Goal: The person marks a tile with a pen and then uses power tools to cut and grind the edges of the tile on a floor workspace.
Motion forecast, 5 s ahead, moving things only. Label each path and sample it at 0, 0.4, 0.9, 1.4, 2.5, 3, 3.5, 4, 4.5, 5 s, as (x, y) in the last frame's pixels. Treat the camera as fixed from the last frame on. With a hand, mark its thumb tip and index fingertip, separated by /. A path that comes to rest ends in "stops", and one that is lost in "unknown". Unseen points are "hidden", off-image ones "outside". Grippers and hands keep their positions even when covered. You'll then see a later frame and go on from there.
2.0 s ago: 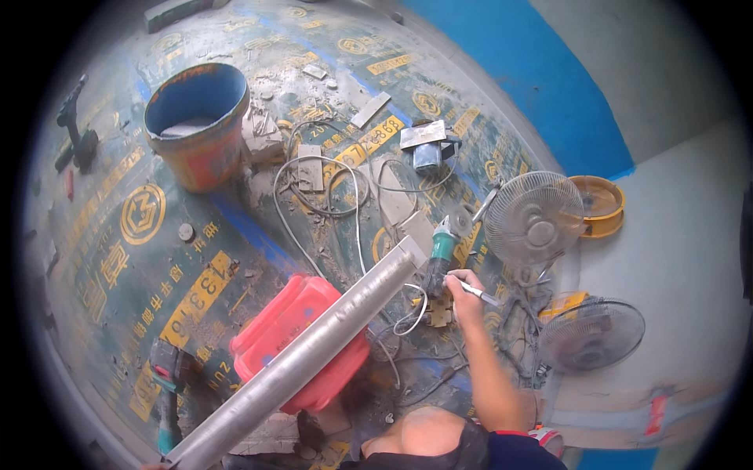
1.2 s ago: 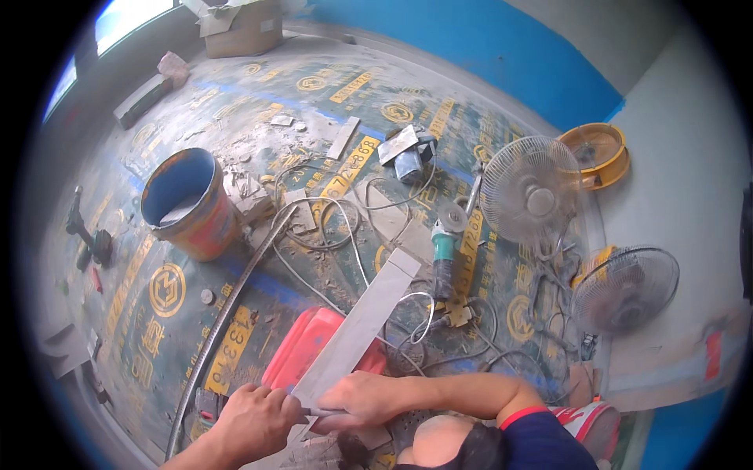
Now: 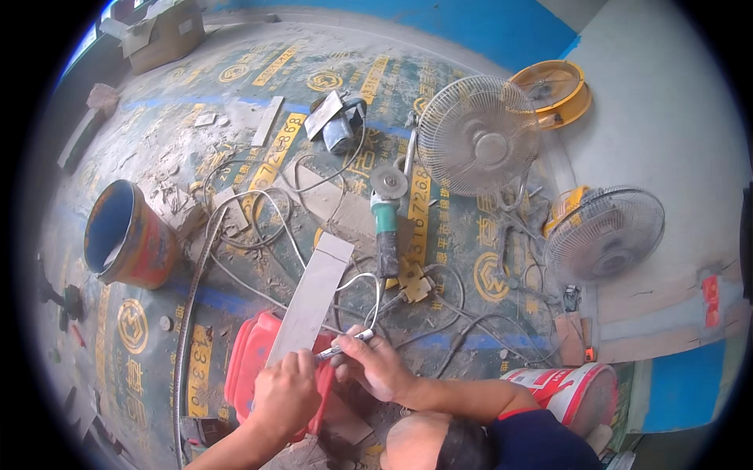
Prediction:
marker pen: (346, 344) (471, 315) stops
long grey tile strip: (299, 331) (298, 317) (282, 305) hidden (246, 397) (250, 415) (260, 406) stops
blue and silver circular tile saw: (335, 123) (335, 123) (335, 123) (331, 143) (330, 150) (363, 272) (364, 278) (365, 280) stops
left hand: (315, 375)/(307, 365) (324, 358)/(281, 317) (309, 361)/(271, 326) unknown
right hand: (350, 337)/(344, 346) (460, 296)/(473, 305) (372, 137)/(385, 134) (369, 142)/(358, 158) (360, 100)/(352, 119) (433, 254)/(406, 236) (431, 290)/(417, 268) (425, 292)/(410, 273) (420, 291)/(406, 274) unknown

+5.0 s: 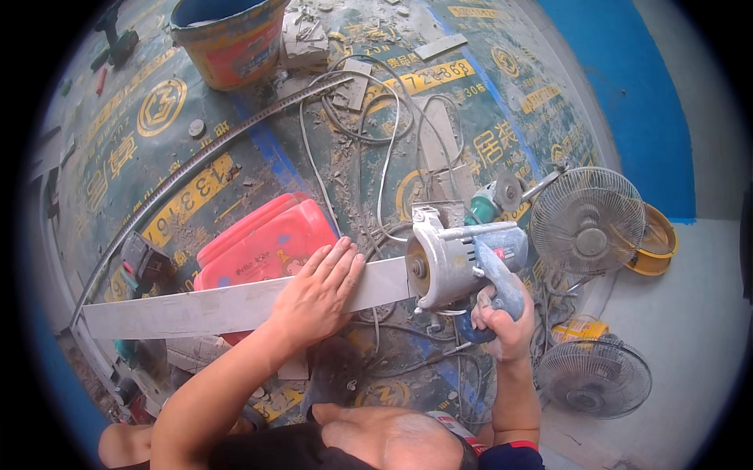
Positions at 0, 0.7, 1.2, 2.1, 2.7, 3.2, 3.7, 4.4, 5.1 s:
long grey tile strip: (247, 307) (248, 306) (249, 306) (249, 307) (248, 308) (247, 309) (247, 307) (263, 304) (258, 306)
blue and silver circular tile saw: (467, 269) (465, 270) (466, 271) (465, 274) (464, 277) (465, 282) (485, 280) (468, 253) (462, 259)

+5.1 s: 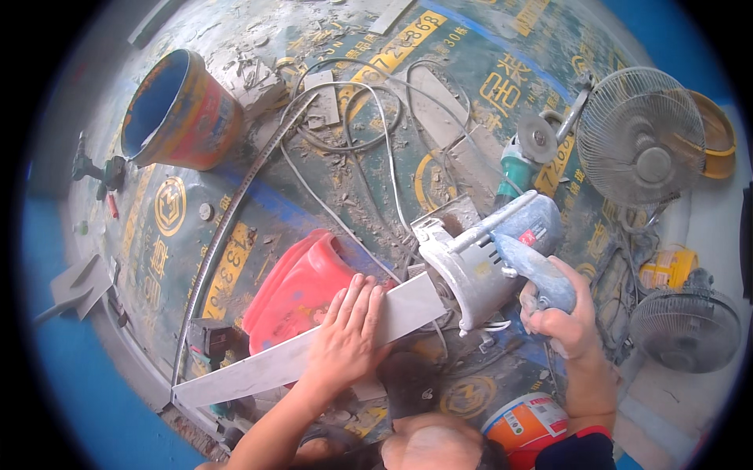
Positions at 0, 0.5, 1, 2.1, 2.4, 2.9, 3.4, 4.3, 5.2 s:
long grey tile strip: (304, 356) (305, 356) hidden (305, 355) (304, 355) (302, 355) (307, 351) (277, 366) (234, 381)
blue and silver circular tile saw: (492, 256) (490, 255) (487, 260) (494, 271) (496, 277) (518, 288) (546, 287) (548, 251) (367, 370)
right hand: (542, 317)/(530, 281) (540, 310)/(527, 282) (532, 306)/(516, 272) (537, 321)/(521, 286) (539, 324)/(523, 288) (563, 329)/(548, 286) (590, 330)/(583, 298) (612, 286)/(600, 274) (448, 434)/(440, 384)

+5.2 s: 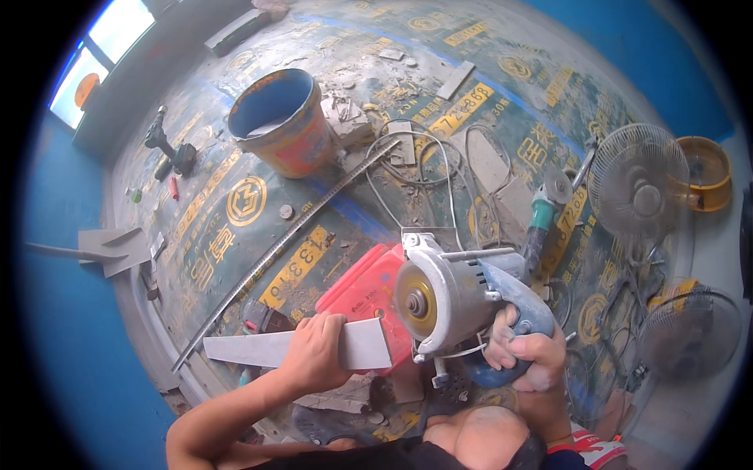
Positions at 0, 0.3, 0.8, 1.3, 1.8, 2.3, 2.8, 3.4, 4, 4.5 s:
blue and silver circular tile saw: (459, 301) (453, 301) (445, 303) (443, 303) (443, 306) stops
right hand: (518, 345)/(507, 315) (507, 351)/(496, 321) (502, 354)/(488, 321) (503, 354)/(486, 321) (503, 354)/(475, 307) (504, 355)/(474, 302) (503, 358)/(480, 324) (502, 359)/(486, 329) (502, 360)/(482, 327) (505, 358)/(489, 329)

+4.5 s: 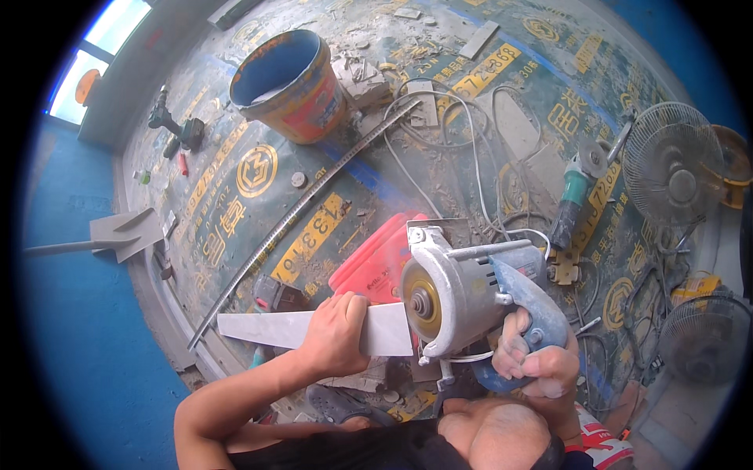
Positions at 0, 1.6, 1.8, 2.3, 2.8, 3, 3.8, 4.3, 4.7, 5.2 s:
blue and silver circular tile saw: (472, 297) (471, 305) (471, 306) (471, 306) (466, 304) (465, 304) (463, 311) stops

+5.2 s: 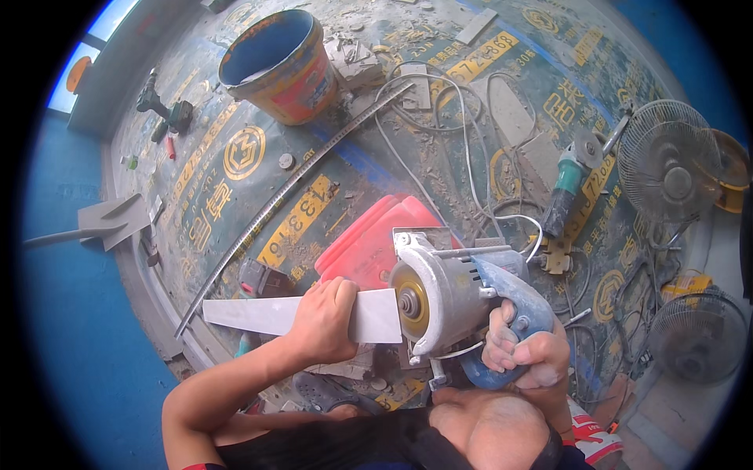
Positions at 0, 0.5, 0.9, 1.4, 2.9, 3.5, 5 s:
blue and silver circular tile saw: (458, 300) (459, 298) (458, 300) (462, 302) (468, 311) (468, 309) (456, 103)
left hand: (351, 327)/(351, 302) (350, 329)/(356, 301) (350, 327)/(353, 301) (352, 326)/(350, 299) (360, 327)/(354, 294) (359, 325)/(354, 293) (390, 339)/(382, 278)
right hand: (525, 353)/(506, 311) (526, 349)/(508, 313) (527, 351)/(508, 311) (529, 353)/(510, 311) (536, 358)/(516, 319) (536, 355)/(515, 315) (473, 58)/(470, 72)

